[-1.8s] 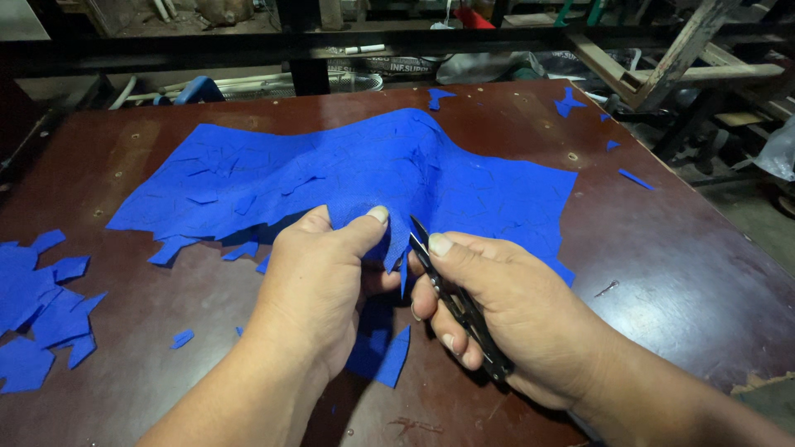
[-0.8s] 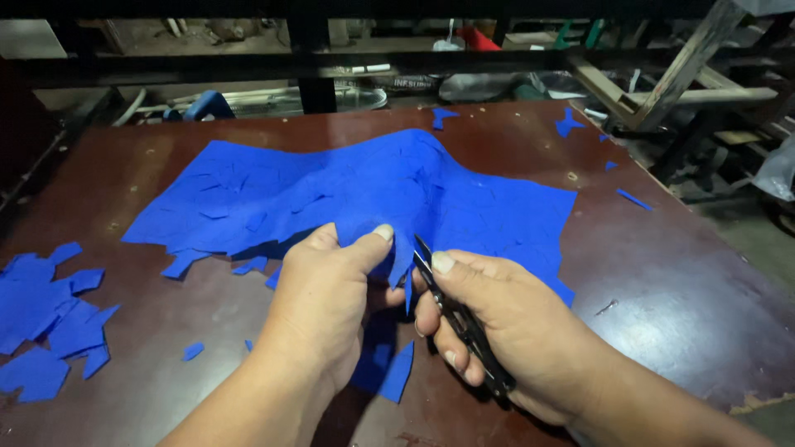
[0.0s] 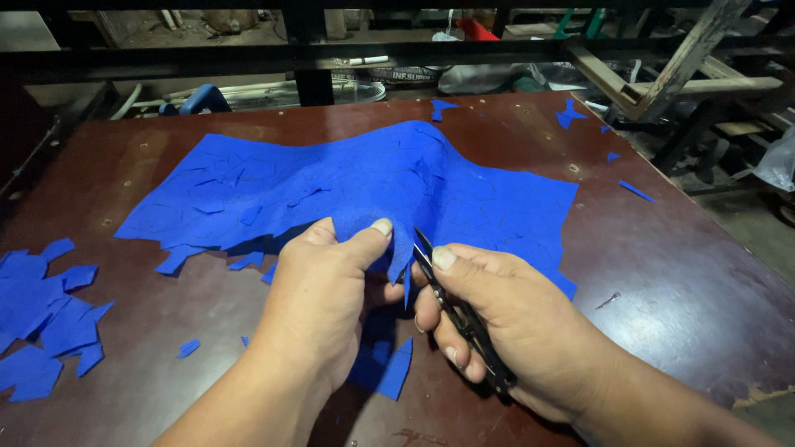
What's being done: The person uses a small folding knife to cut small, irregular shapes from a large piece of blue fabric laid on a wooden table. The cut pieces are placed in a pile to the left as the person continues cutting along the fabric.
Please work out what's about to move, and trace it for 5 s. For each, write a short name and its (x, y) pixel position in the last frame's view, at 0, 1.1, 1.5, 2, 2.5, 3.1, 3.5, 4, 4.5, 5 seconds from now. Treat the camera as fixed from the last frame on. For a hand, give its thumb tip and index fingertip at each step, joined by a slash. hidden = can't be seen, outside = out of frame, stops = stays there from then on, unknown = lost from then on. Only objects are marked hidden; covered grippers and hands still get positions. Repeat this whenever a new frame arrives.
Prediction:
large blue fabric sheet: (369, 189) (380, 195) (369, 195) (354, 193) (351, 191) (368, 190) stops
black thread snips: (462, 315) (464, 299) (459, 300) (461, 309) (456, 288) stops
left hand: (390, 222)/(376, 235) (405, 211)/(374, 221) (406, 222)/(373, 216) (402, 204)/(369, 227) (408, 205)/(364, 225) (415, 205)/(376, 226) (418, 205)/(374, 232) (415, 204)/(371, 235) (412, 203)/(378, 227) (405, 200)/(379, 222)
right hand: (431, 251)/(413, 288) (452, 242)/(435, 285) (441, 244)/(419, 279) (438, 243)/(408, 281) (435, 229)/(418, 263) (443, 227)/(441, 265) stops

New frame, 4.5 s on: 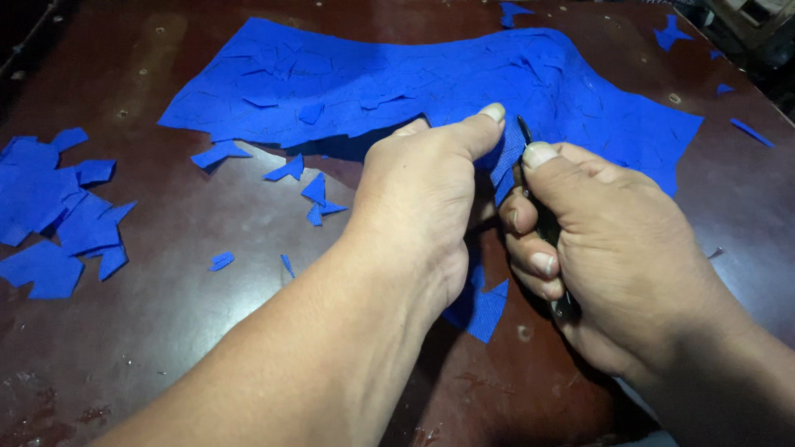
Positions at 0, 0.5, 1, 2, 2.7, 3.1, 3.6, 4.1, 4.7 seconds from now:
large blue fabric sheet: (447, 82) (447, 82) (452, 80) (467, 95) (502, 157) (472, 145) (476, 137) (473, 140) (460, 164)
black thread snips: (545, 221) (546, 221) (548, 221) (626, 123) (567, 243) (534, 211) (516, 221) (510, 226) (522, 206)
left hand: (499, 110)/(455, 136) (490, 105)/(456, 131) (498, 113)/(475, 129) (481, 125)/(445, 139) (455, 103)/(431, 115) (439, 92)/(409, 104) (435, 112)/(414, 119) (430, 131)/(421, 137) (434, 110)/(384, 106)
right hand: (529, 152)/(526, 197) (531, 151)/(531, 192) (530, 148)/(530, 197) (635, 61)/(595, 87) (562, 171)/(517, 201) (519, 148)/(488, 176) (494, 150)/(469, 177) (493, 152)/(464, 182) (504, 138)/(471, 170)

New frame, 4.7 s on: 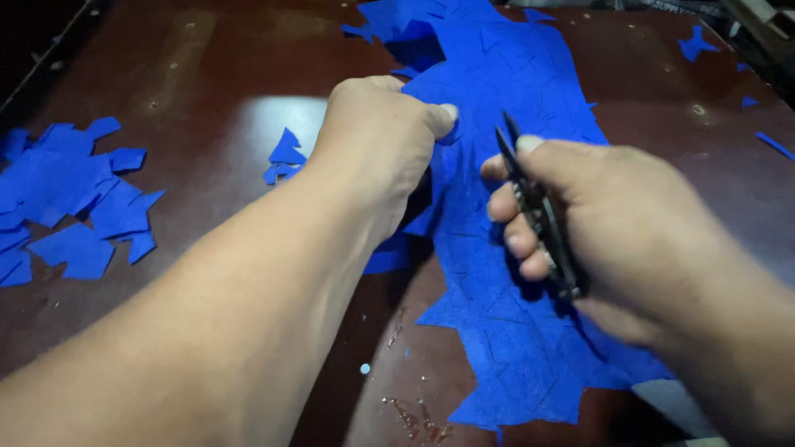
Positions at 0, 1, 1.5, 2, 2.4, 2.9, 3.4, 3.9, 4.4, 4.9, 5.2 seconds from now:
large blue fabric sheet: (478, 168) (455, 225) (449, 228) (448, 230) (448, 235) (448, 231) (448, 231) (448, 235) stops
black thread snips: (539, 211) (514, 204) (502, 209) (500, 207) (498, 206) (500, 205) (501, 205) (498, 206) (496, 205) (497, 196) (496, 198)
left hand: (454, 114)/(406, 108) (445, 103)/(424, 106) (437, 119)/(413, 113) (446, 123)/(417, 108) (452, 123)/(428, 124) (455, 128)/(432, 126) (455, 131)/(434, 123) (436, 85)/(420, 114) (447, 110)/(431, 131) (454, 121)/(430, 140) (457, 118)/(430, 141)
right hand: (523, 143)/(489, 173) (488, 135)/(456, 173) (475, 141)/(452, 177) (471, 151)/(456, 171) (471, 159)/(460, 177) (479, 172)/(467, 180) (475, 164)/(470, 174) (469, 159)/(474, 181) (469, 154)/(467, 174) (469, 141)/(475, 167) (467, 139)/(477, 165)

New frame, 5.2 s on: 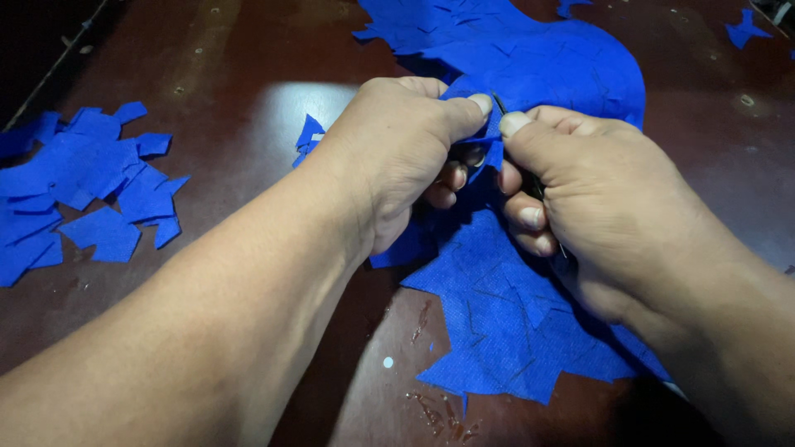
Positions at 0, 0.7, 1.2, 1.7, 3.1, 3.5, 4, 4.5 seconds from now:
large blue fabric sheet: (478, 230) (481, 229) (482, 228) (483, 224) (461, 245) stops
black thread snips: (532, 186) (535, 183) (535, 184) (541, 183) (577, 135) (512, 177) (502, 180) (493, 180)
small blue fabric piece: hidden hidden hidden (457, 101) (422, 91) (410, 90) (405, 92) (403, 95)
left hand: (492, 101)/(463, 125) (480, 102)/(467, 114) (489, 118)/(478, 135) (462, 101)/(445, 106) (426, 116)/(393, 110) (421, 95)/(404, 95) (412, 90)/(406, 84) (410, 81)/(402, 93)
right hand: (503, 124)/(512, 151) (510, 134)/(506, 164) (504, 130)/(513, 162) (530, 113)/(515, 162) (599, 64)/(561, 75) (480, 117)/(448, 161) (460, 116)/(429, 159) (453, 137)/(407, 167)

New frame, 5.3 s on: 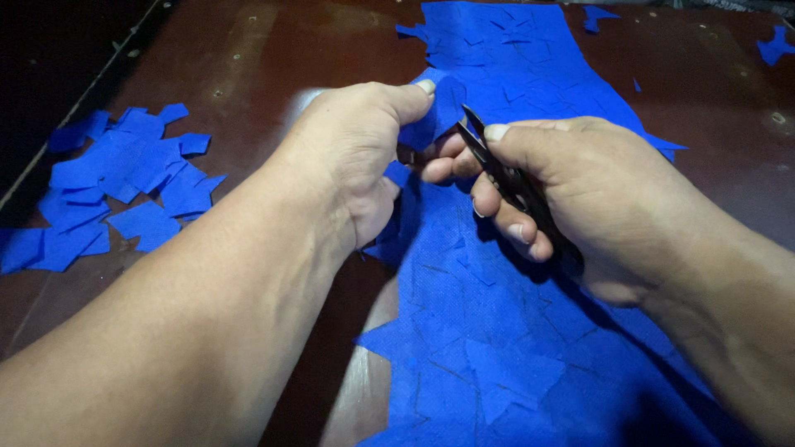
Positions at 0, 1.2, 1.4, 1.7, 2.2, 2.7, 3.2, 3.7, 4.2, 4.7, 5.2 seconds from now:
black thread snips: (518, 190) (512, 181) (510, 182) (507, 180) (506, 182) (505, 184) (509, 184) (508, 184) (509, 183) (511, 184) (532, 164)
small blue fabric piece: (434, 104) (435, 104) (434, 101) (435, 100) (433, 102) (434, 103) (438, 102) (436, 103) (444, 111) (449, 116) (464, 124)
left hand: (440, 84)/(436, 111) (449, 116)/(437, 110) (456, 112)/(432, 105) (457, 115)/(436, 106) (455, 118)/(431, 108) (451, 112)/(425, 106) (447, 105)/(420, 97) (448, 108)/(425, 103) (459, 120)/(440, 112) (469, 121)/(446, 117) (464, 163)/(451, 98)
right hand: (481, 148)/(431, 170) (480, 142)/(454, 162) (479, 131)/(456, 161) (478, 125)/(459, 161) (480, 132)/(461, 159) (474, 133)/(461, 159) (481, 123)/(456, 157) (479, 124)/(458, 157) (478, 133)/(483, 166) (472, 123)/(481, 154) (478, 130)/(504, 121)

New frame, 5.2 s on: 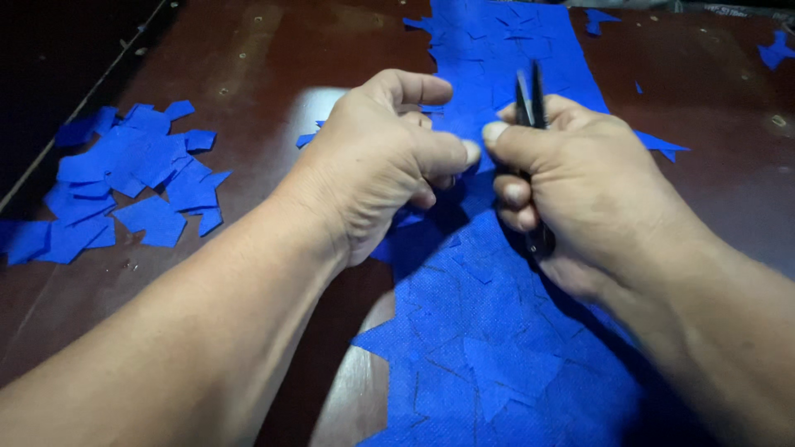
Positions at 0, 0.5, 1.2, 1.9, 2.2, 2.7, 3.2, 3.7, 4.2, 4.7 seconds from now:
black thread snips: (533, 161) (545, 159) (548, 162) (517, 177) (512, 181) (512, 187) (511, 188) (514, 181) (519, 180) (524, 174)
small blue fabric piece: (466, 122) (466, 108) (485, 104) (435, 79) (423, 74) (437, 83) (438, 83) (435, 78) (451, 73) (460, 76)
left hand: (466, 159)/(453, 96) (459, 106)/(443, 108) (479, 123)/(457, 123) (447, 106)/(424, 104) (439, 94)/(414, 97) (449, 108)/(421, 112) (451, 108)/(421, 109) (444, 82)/(419, 95) (452, 76)/(424, 92) (461, 86)/(437, 98)
right hand: (480, 127)/(505, 119) (498, 120)/(516, 116) (499, 125)/(518, 125) (498, 128)/(460, 137) (498, 128)/(460, 146) (486, 132)/(460, 154) (488, 127)/(457, 153) (502, 122)/(457, 141) (506, 114)/(469, 137) (521, 106)/(478, 124)

